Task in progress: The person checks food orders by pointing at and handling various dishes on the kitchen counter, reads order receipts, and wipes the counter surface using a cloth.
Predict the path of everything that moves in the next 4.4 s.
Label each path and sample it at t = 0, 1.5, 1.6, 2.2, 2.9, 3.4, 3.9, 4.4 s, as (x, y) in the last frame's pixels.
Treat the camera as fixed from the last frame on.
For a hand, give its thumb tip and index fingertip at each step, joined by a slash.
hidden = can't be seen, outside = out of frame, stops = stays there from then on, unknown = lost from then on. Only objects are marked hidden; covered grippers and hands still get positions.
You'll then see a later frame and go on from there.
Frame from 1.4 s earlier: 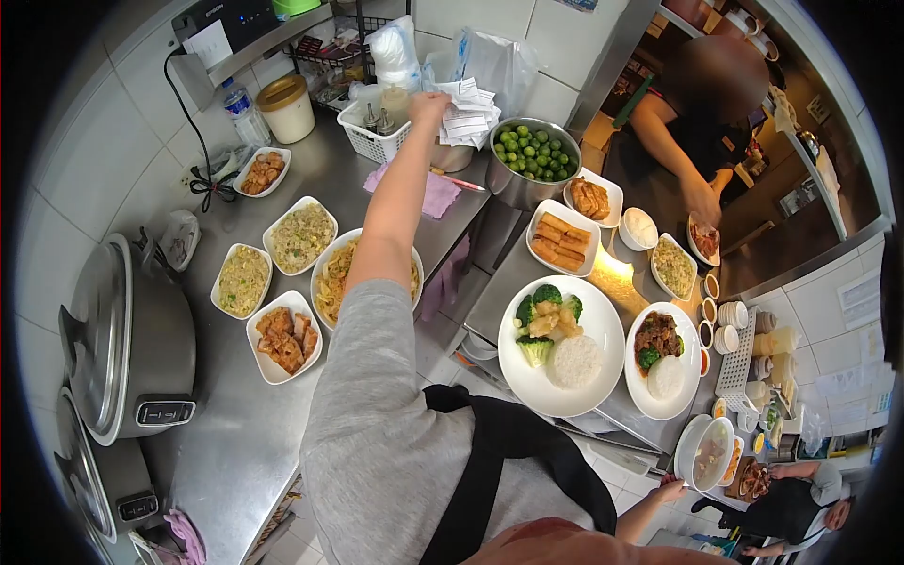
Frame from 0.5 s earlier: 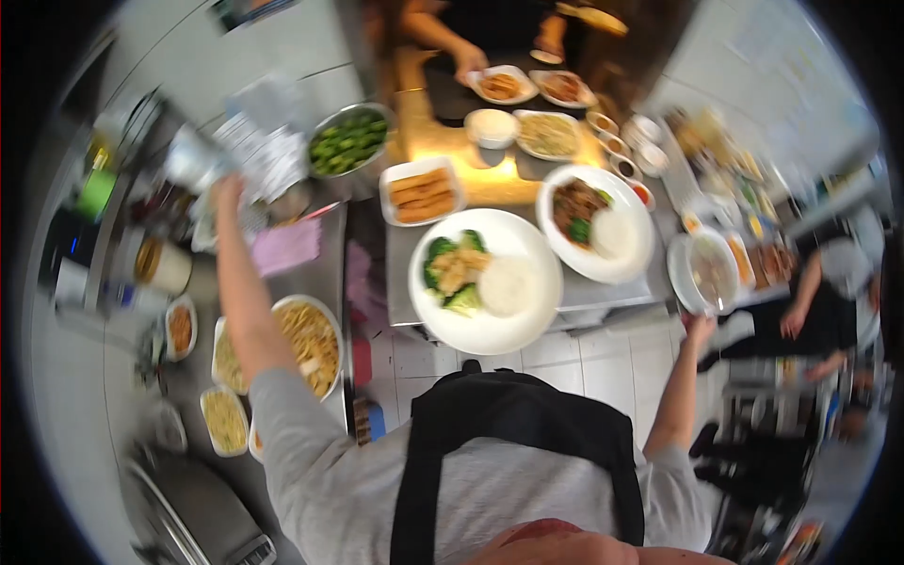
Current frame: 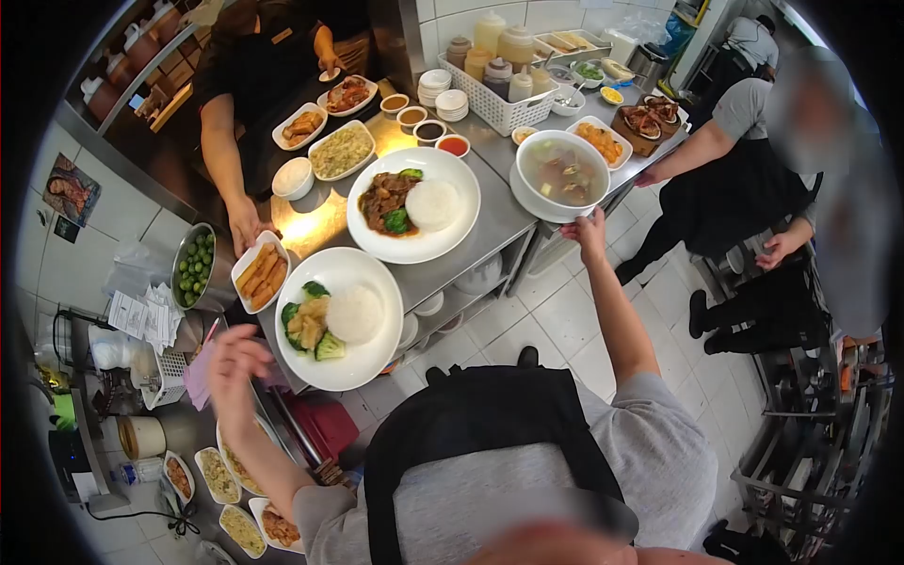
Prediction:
pinch of chopped green onions: hidden hidden hidden (518, 44) (562, 173) stops
left hand: (245, 352)/(248, 326) (532, 213)/(526, 214) (529, 212)/(524, 214) (532, 215)/(528, 215) (531, 210)/(532, 210) (531, 213)/(529, 215) stops
right hand: (579, 217)/(587, 203) (520, 52)/(516, 49) (512, 56)/(509, 52) (513, 37)/(511, 38) (581, 148)/(570, 145) (586, 37)/(587, 37) (581, 43)/(581, 41) (583, 21)/(584, 22)

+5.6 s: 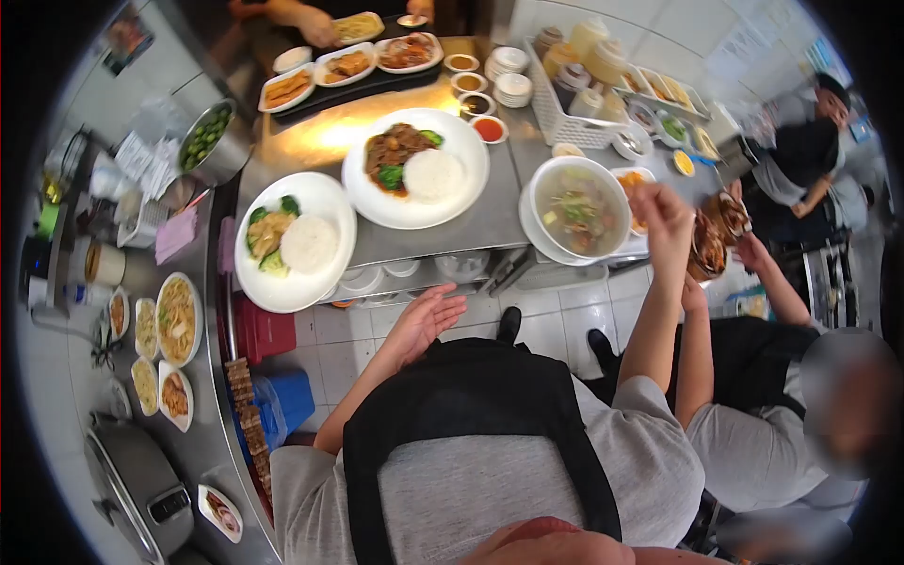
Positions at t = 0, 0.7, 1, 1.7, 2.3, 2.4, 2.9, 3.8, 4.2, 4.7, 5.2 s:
plate of broccoli, fish and rice: (294, 242) (294, 242) (294, 242) (269, 205) (270, 196) stops
plate of braised beef and rice: (415, 168) (415, 168) (415, 168) (390, 155) stops
left hand: (438, 293)/(454, 286) (380, 310)/(386, 298) (341, 299)/(349, 293) (254, 258)/(251, 245) (231, 276)/(239, 263) (220, 280)/(218, 259) (266, 321)/(266, 318) (118, 408)/(117, 407) (125, 382)/(126, 381) (122, 332)/(127, 329) (126, 321)/(130, 317)
right hand: (630, 195)/(625, 197) (471, 303)/(479, 301) (462, 285)/(455, 263) (426, 195)/(445, 173) (328, 218)/(326, 227) (286, 236)/(286, 244) (262, 314)/(262, 328) (192, 316)/(193, 308) (147, 289)/(146, 283) (153, 300)/(143, 297) (146, 300)/(147, 289)

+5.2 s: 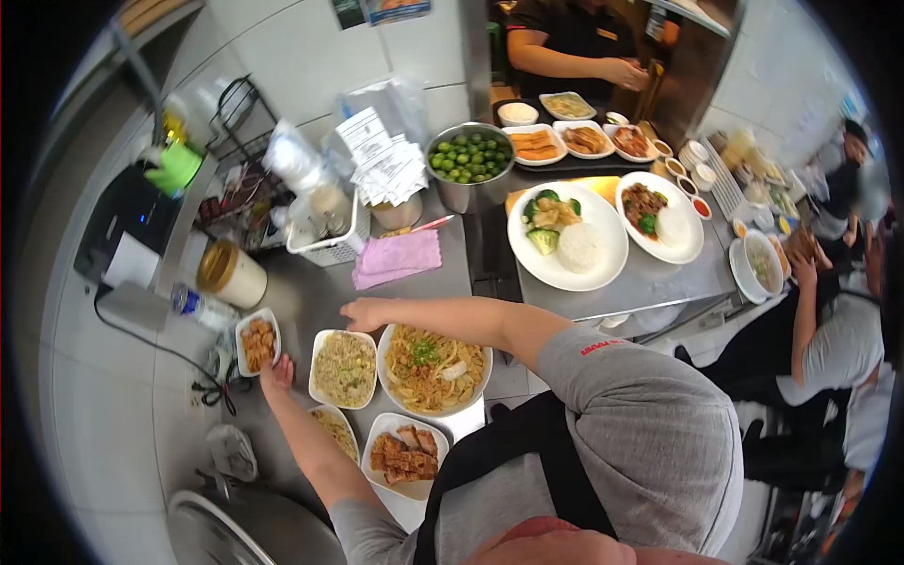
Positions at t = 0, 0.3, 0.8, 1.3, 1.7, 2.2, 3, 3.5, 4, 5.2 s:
left hand: (267, 354)/(274, 351) (253, 362)/(252, 372) (393, 278)/(356, 248) (593, 389)/(598, 369) (526, 437)/(519, 434) (522, 443)/(516, 441) (517, 448)/(513, 448) (524, 413)/(519, 415) (524, 412)/(521, 414) (605, 333)/(607, 321)
right hand: (352, 330)/(346, 317) (412, 276)/(419, 284) (631, 263)/(628, 236) (662, 350)/(643, 356) (731, 330)/(721, 338) (788, 264)/(779, 274) (683, 410)/(680, 406) (667, 395)/(661, 392) (663, 395)/(658, 391) (637, 380)/(621, 352)

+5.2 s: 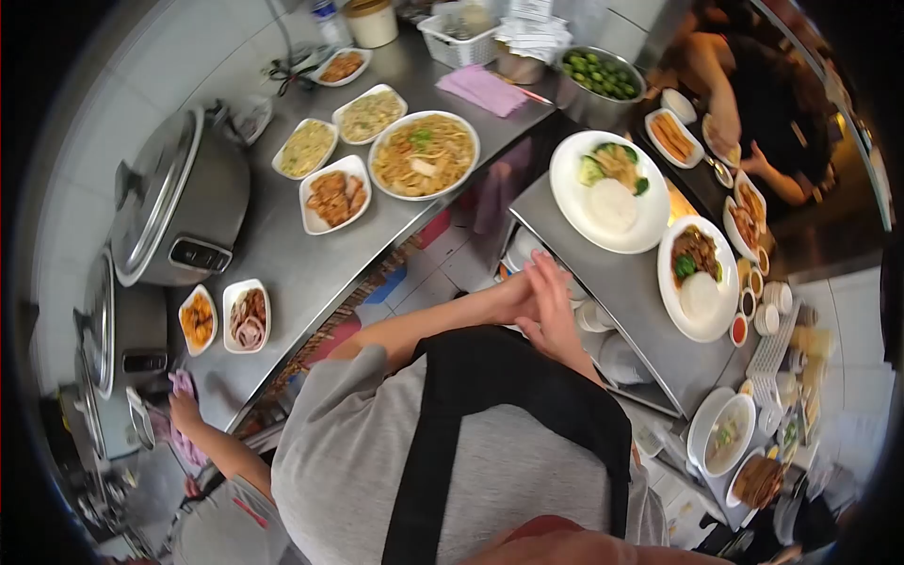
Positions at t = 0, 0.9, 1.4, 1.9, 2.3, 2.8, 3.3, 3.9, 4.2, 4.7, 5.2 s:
left hand: (550, 267)/(566, 272) (543, 250)/(562, 268) (581, 273)/(602, 304) (544, 168)/(538, 151) (548, 173)/(539, 154) (565, 182)/(551, 154) stops
right hand: (520, 313)/(532, 266) (551, 295)/(569, 262) (588, 318)/(611, 297) (685, 349)/(687, 347) (680, 345)/(681, 346) stops

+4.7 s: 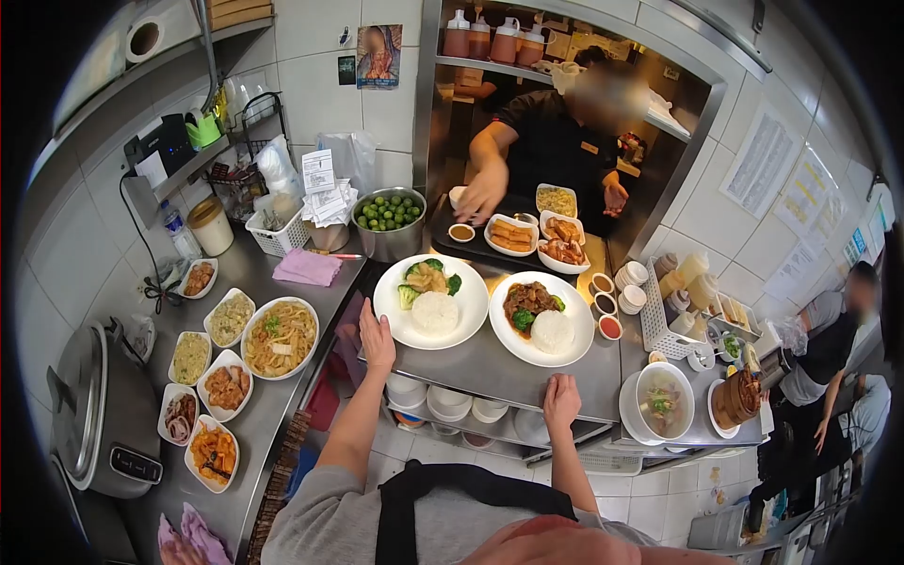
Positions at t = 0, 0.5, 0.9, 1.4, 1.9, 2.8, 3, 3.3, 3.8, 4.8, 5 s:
right hand: (555, 379)/(556, 379) (554, 379)/(556, 379) (555, 378)/(556, 379) (555, 377)/(555, 378) (479, 382)/(479, 381) (446, 373)/(444, 369) (465, 376)/(465, 372) (504, 383)/(503, 381) stops

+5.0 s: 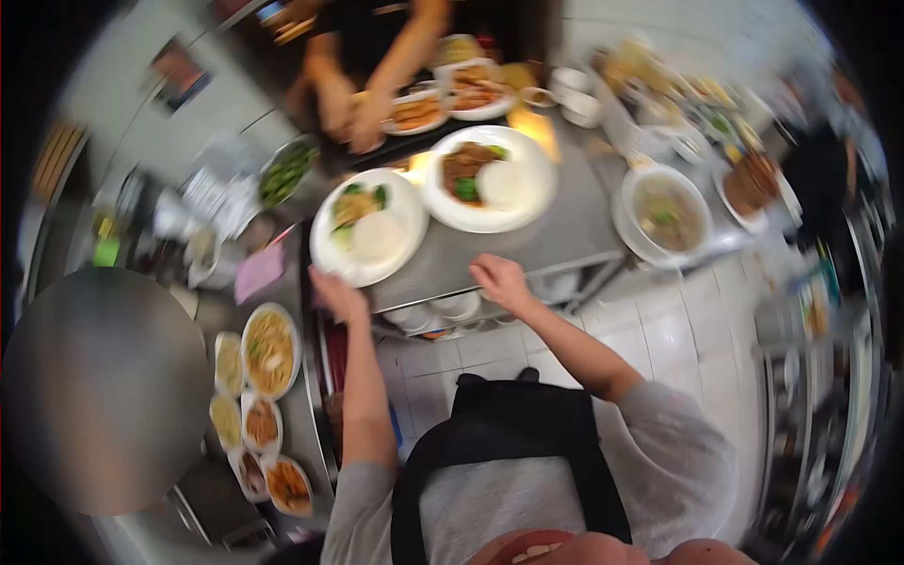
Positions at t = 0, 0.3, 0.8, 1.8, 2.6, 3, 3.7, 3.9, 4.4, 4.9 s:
right hand: (474, 268)/(478, 268) (473, 268)/(473, 270) (478, 259)/(480, 260) (475, 251)/(474, 246) stops

